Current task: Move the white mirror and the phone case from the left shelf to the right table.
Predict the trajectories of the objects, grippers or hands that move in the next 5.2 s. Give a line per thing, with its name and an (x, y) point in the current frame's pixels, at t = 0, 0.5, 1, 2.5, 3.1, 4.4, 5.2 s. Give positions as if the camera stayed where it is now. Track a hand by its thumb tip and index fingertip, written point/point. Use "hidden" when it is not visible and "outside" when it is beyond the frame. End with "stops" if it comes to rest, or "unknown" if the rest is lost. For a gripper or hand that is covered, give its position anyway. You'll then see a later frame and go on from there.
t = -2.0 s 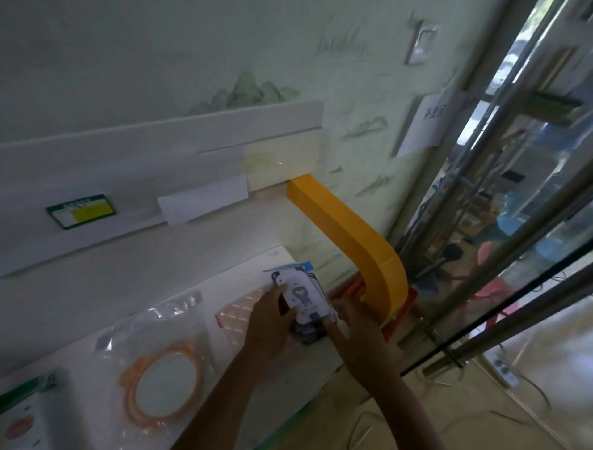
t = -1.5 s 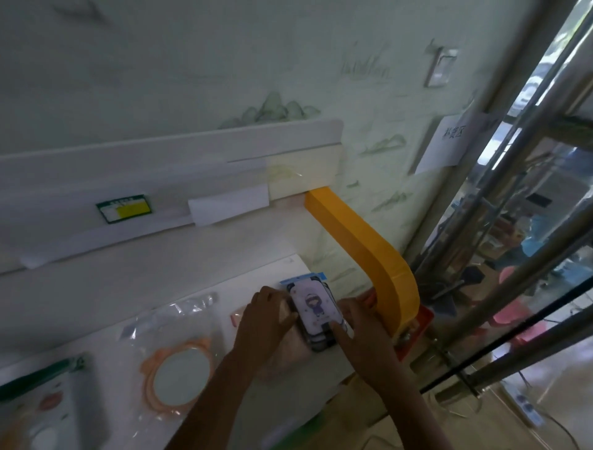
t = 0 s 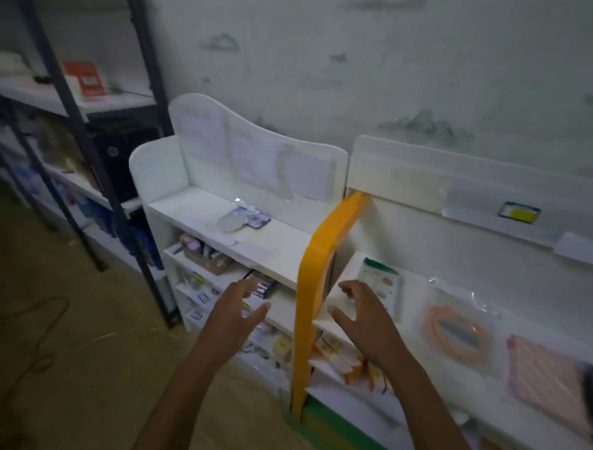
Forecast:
white round mirror in clear bag: (233, 222) (233, 222) (233, 222) (228, 225) (206, 208) (218, 198) (268, 243)
purple cartoon phone case: (253, 216) (253, 216) (253, 216) (253, 216) (247, 216) (277, 220) (357, 326)
left hand: (267, 303)/(259, 281) (178, 280)/(171, 258) (176, 238)/(168, 224) (221, 224)/(215, 215) (199, 206)/(198, 208) (207, 199)/(207, 196) (244, 241)/(253, 238)
right hand: (330, 305)/(338, 285) (235, 276)/(246, 257) (229, 234)/(237, 220) (245, 216)/(254, 209) (247, 217)/(252, 211) (261, 215)/(272, 222) (336, 349)/(344, 338)

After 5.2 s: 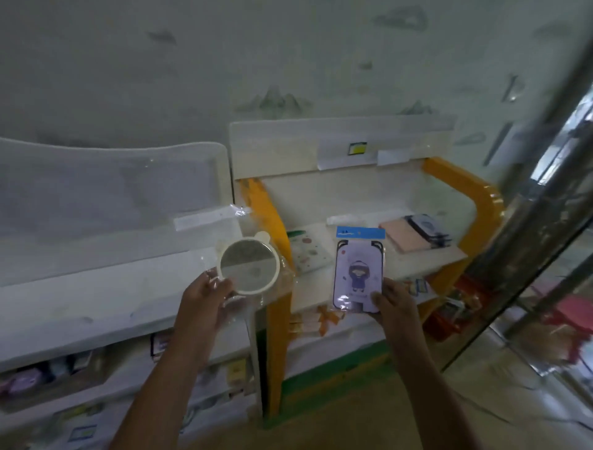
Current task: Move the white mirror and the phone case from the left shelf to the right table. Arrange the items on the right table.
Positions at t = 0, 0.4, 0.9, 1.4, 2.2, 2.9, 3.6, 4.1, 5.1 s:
white round mirror in clear bag: (249, 266) (341, 237) (378, 212) (389, 205) (400, 204) (378, 211) (366, 238) stops
purple cartoon phone case: (359, 274) (425, 266) (461, 233) (452, 222) (431, 225) stops
left hand: (233, 281)/(238, 270) (330, 245)/(327, 239) (368, 215)/(366, 210) (380, 208)/(377, 203) (396, 209)/(390, 204) (374, 218)/(367, 213) (360, 240)/(344, 232) (364, 238)/(345, 229) (304, 249)/(287, 245)
right hand: (374, 296)/(369, 285) (441, 285)/(440, 275) (474, 247)/(475, 239) (468, 225)/(470, 219) (444, 227)/(442, 223) (421, 221)/(420, 214) (403, 222)/(402, 220) (405, 223)/(404, 217) (320, 241)/(320, 234)

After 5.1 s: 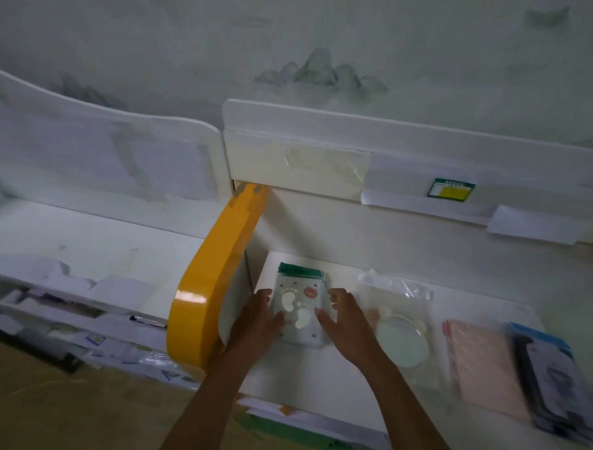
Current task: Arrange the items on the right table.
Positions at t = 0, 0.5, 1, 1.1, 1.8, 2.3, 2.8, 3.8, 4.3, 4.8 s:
white round mirror in clear bag: (401, 341) (401, 341) (401, 341) (401, 341) (401, 341) (401, 341) (401, 341) (401, 341) (395, 342) (388, 335)
orange round mirror in clear bag: (389, 333) (389, 333) (389, 333) (389, 333) (389, 333) (389, 333) (389, 333) (389, 333) (382, 332) (383, 318)
green-topped footprint-pattern packs: (299, 305) (302, 305) (308, 288) (308, 287) (308, 289) (308, 286) (302, 302) stops
left hand: (286, 310)/(272, 290) (285, 310)/(275, 285) (293, 299)/(285, 279) (288, 307)/(292, 291) (284, 302)/(284, 294) (276, 299)/(279, 291) (275, 303)/(274, 300) (346, 323)/(339, 307) (375, 334)/(358, 338) (379, 331)/(369, 331)
right hand: (315, 310)/(327, 295) (321, 305)/(324, 302) (321, 310)/(327, 291) (322, 315)/(326, 294) (320, 310)/(324, 301) (318, 314)/(321, 307) (316, 319)/(314, 323) (411, 337)/(418, 317) (411, 349)/(422, 340) (406, 347)/(408, 331)

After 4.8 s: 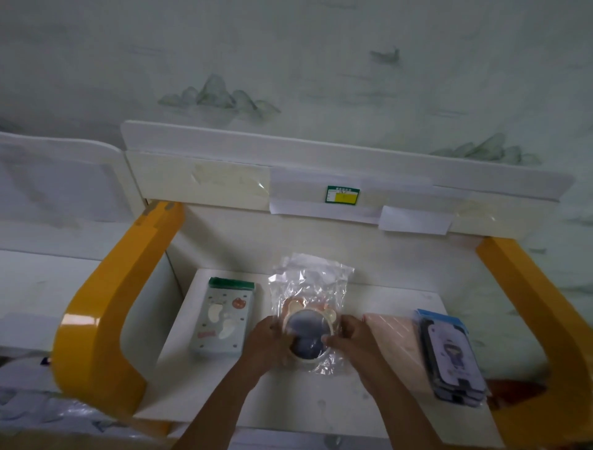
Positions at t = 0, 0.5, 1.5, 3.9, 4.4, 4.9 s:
white round mirror in clear bag: (307, 334) (309, 331) (306, 327) (309, 321) (303, 327) (299, 326)
orange round mirror in clear bag: (308, 320) (308, 318) (306, 315) (309, 307) (301, 323) hidden
left hand: (298, 332)/(290, 333) (307, 329)/(302, 308) (293, 324)/(295, 310) (286, 323)/(284, 315) (282, 329)/(279, 330) (282, 322)/(266, 303)
right hand: (323, 342)/(326, 328) (322, 333)/(339, 307) (320, 325)/(330, 313) (327, 323)/(328, 309) (318, 336)/(318, 338) (310, 329)/(326, 320)

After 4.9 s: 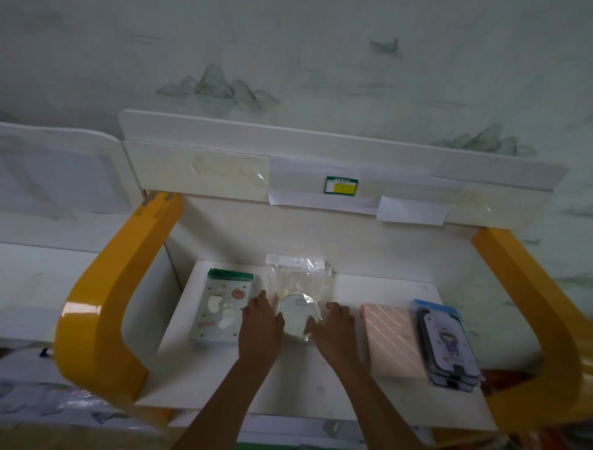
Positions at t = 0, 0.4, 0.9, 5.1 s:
pink quilted rectangular item: (393, 341) (393, 341) (389, 338) (367, 321)
left hand: (281, 312)/(265, 294) (300, 313)/(296, 293) (374, 354)/(368, 345) unknown
right hand: (309, 318)/(324, 310) (351, 321)/(359, 304) (396, 348)/(409, 322) (391, 323)/(392, 315)

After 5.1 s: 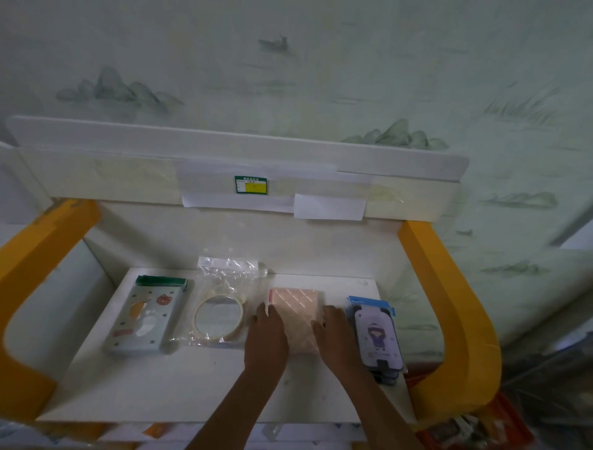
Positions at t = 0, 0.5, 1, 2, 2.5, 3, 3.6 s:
purple cartoon phone case: (377, 337) (375, 333) (370, 333) (368, 324) (367, 330) (363, 326) (357, 317)
stack of cartoon phone cases: (375, 348) (373, 343) (368, 343) (369, 322) (370, 324) (365, 321) (355, 325)
right hand: (316, 321)/(320, 313) (381, 328)/(395, 324) (373, 333)/(387, 334) unknown

